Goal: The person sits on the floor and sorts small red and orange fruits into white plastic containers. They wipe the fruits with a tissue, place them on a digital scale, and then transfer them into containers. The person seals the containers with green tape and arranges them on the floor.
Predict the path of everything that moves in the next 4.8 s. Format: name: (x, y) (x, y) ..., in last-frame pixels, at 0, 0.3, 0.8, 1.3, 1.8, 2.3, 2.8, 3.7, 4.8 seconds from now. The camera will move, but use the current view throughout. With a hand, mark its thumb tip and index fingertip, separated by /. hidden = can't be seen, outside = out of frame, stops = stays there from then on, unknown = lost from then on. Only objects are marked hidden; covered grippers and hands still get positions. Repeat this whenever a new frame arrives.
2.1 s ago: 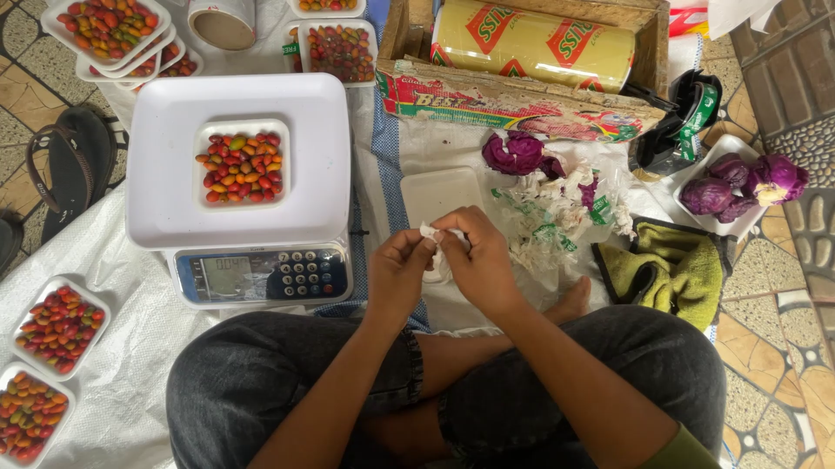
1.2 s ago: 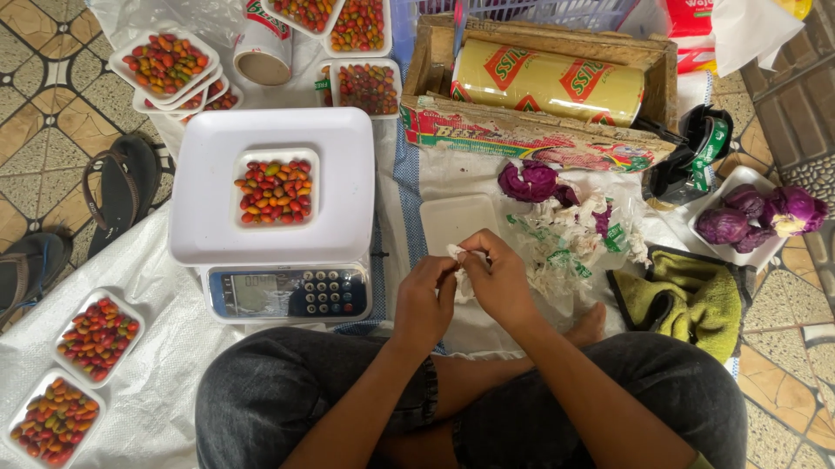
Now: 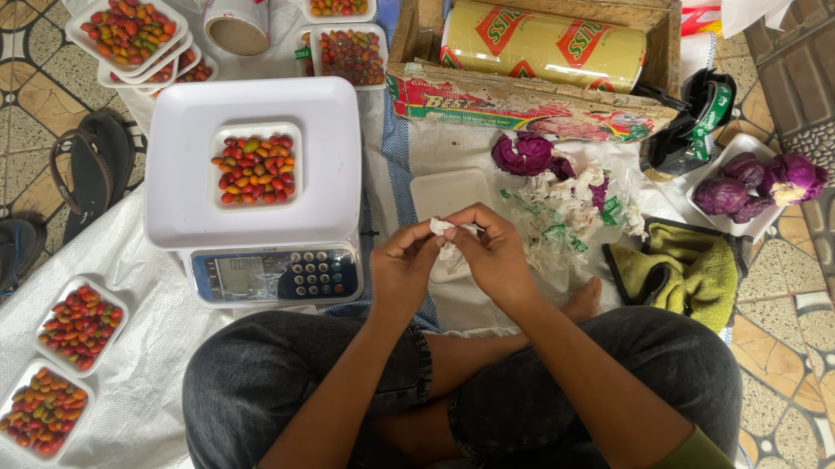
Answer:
left hand: (444, 237)/(442, 217) (450, 235)/(447, 213) (446, 237)/(440, 219) (448, 232)/(442, 212) (427, 223)/(436, 233) (437, 229)/(440, 227) (431, 227)/(436, 234) (442, 234)/(440, 215) (436, 230)/(434, 216)
right hand: (446, 227)/(445, 221) (460, 218)/(459, 214) (458, 215)/(456, 211) (451, 221)/(451, 216) stops

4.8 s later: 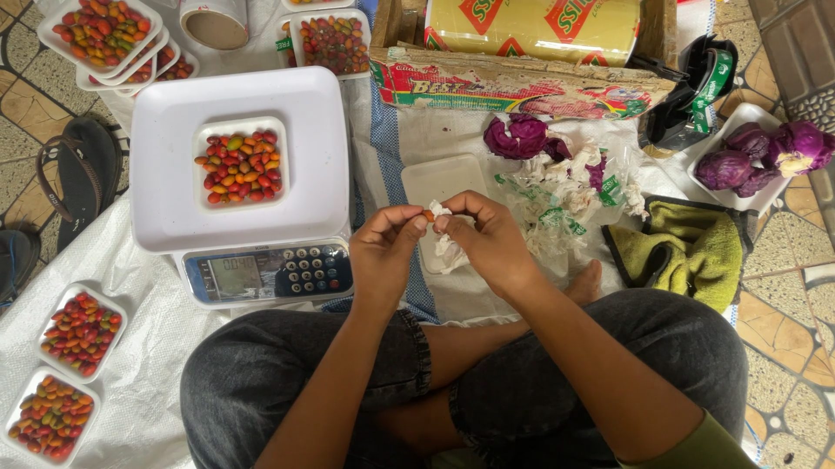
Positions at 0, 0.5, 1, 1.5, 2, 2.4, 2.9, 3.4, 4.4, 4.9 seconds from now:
crumpled white tissue: (445, 234) (449, 231) (454, 241) (446, 248) (454, 248) (460, 235) (502, 189) (500, 193) (474, 198) (471, 198)
small orange tomato: (428, 216) (435, 221) (432, 218) (239, 166) (214, 153) hidden hidden hidden hidden hidden
left hand: (425, 220)/(422, 206) (437, 226)/(435, 207) (433, 221)/(430, 206) (262, 167)/(252, 159) (211, 162)/(208, 155) (203, 152)/(202, 138) (459, 249)/(483, 240) (471, 252)/(477, 254) (468, 204)/(467, 189) (465, 194)/(468, 187)
right hand: (437, 215)/(434, 214) (441, 215)/(438, 214) (442, 217)/(439, 221) (431, 227)/(427, 226) (437, 228)/(436, 225) (445, 215)/(444, 209) (509, 172)/(501, 160) (507, 175)/(498, 161) (471, 190)/(463, 171) (473, 189)/(470, 175)

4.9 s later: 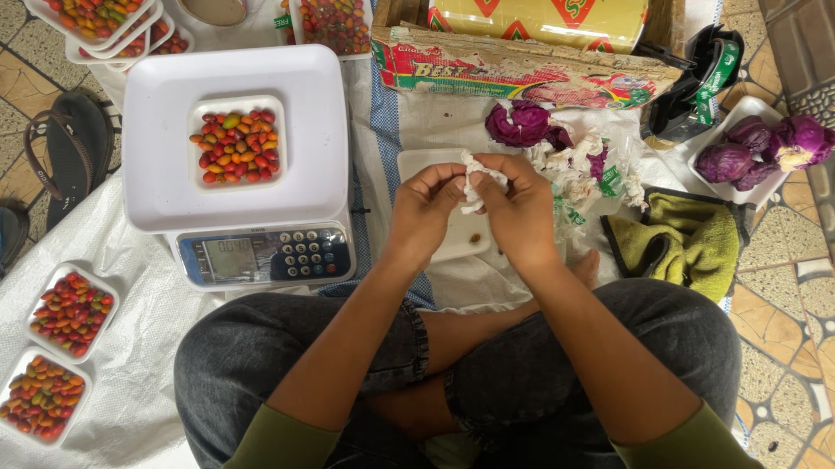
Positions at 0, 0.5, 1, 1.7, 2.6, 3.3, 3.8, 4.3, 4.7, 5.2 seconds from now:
left hand: (468, 178)/(472, 171) (477, 177)/(467, 151) (473, 181)/(470, 157) (470, 184)/(464, 171) (460, 177)/(464, 170) (463, 177)/(475, 171) (468, 180)/(467, 171) (467, 175)/(464, 164) (467, 179)/(468, 169) (471, 182)/(474, 167)
right hand: (477, 173)/(475, 158) (486, 176)/(480, 167) (486, 170)/(485, 161) (484, 174)/(475, 167) (478, 175)/(473, 167) (489, 175)/(478, 170) (481, 178)/(476, 170) (483, 174)/(478, 168) (482, 182)/(474, 173) (484, 176)/(477, 175)

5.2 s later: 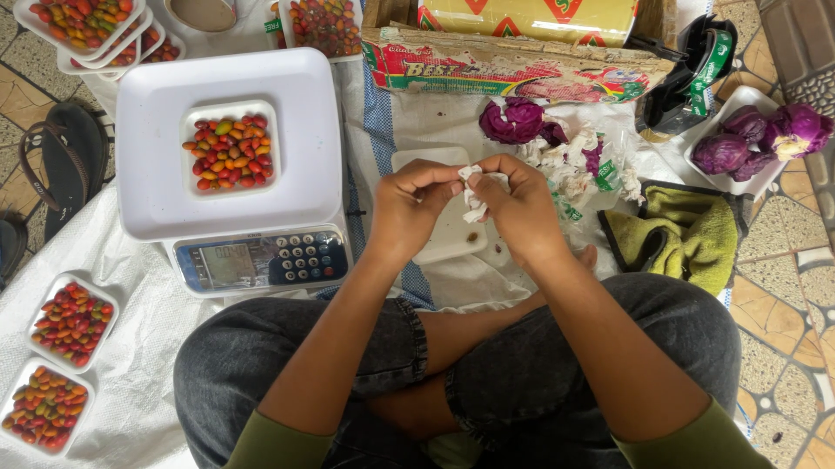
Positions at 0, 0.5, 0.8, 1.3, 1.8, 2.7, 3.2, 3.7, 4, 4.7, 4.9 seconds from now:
small yellow-green tomato: (456, 171) (451, 165) (449, 167) (189, 159) (229, 183) stops
small brownish-orange tomato: (472, 237) (472, 237) (472, 237) (472, 237) (472, 237) hidden hidden (459, 176) (470, 171) stops
left hand: (462, 181)/(465, 166) (445, 170)/(444, 143) (447, 169)/(447, 148) (202, 166)/(191, 154) (235, 184)/(233, 175) (468, 237)/(470, 238) (474, 198)/(472, 183) (466, 172)/(463, 154) (473, 174)/(471, 156) (470, 176)/(476, 160) (467, 173)/(470, 151)
right hand: (475, 175)/(468, 174) (478, 177)/(467, 175) (477, 179)/(465, 177) (480, 182)/(472, 178) (481, 181)/(473, 178) (486, 171)/(477, 160) (486, 172)/(480, 162) (481, 163)/(480, 156) (493, 171)/(488, 165) (487, 170)/(484, 166) (488, 164)/(485, 161)

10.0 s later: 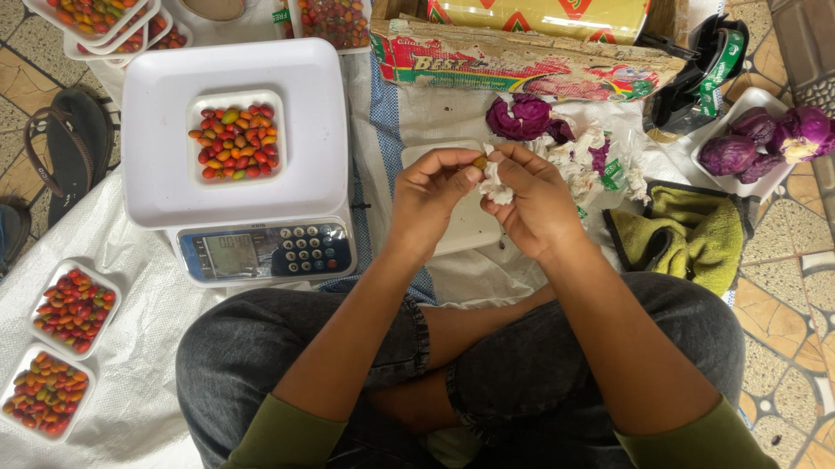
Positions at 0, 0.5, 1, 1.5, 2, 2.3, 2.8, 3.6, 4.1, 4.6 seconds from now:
crumpled white tissue: (496, 181) (492, 181) (485, 186) (486, 189) (471, 197) (464, 201) (460, 205) (459, 210) (450, 207) (450, 207)
small brownish-orange tomato: (480, 163) (472, 165) (468, 157) (444, 144) (415, 129) (204, 134) (236, 156) hidden hidden hidden
left hand: (483, 168)/(478, 151) (474, 170)/(469, 158) (468, 163)/(464, 151) (476, 182)/(473, 168) (409, 141)/(415, 118) (204, 145)/(196, 131) (229, 165)/(227, 154) (147, 165)/(147, 154) (157, 168)/(158, 158) (202, 168)/(202, 159)
right hand: (493, 157)/(488, 155) (485, 161)/(481, 161) (486, 162)/(480, 162) (490, 162)/(486, 163) (469, 178)/(465, 178) (461, 184)/(457, 181) (463, 193)/(455, 186) (460, 204)/(451, 193) (461, 200)/(459, 187) (466, 196)/(461, 183)

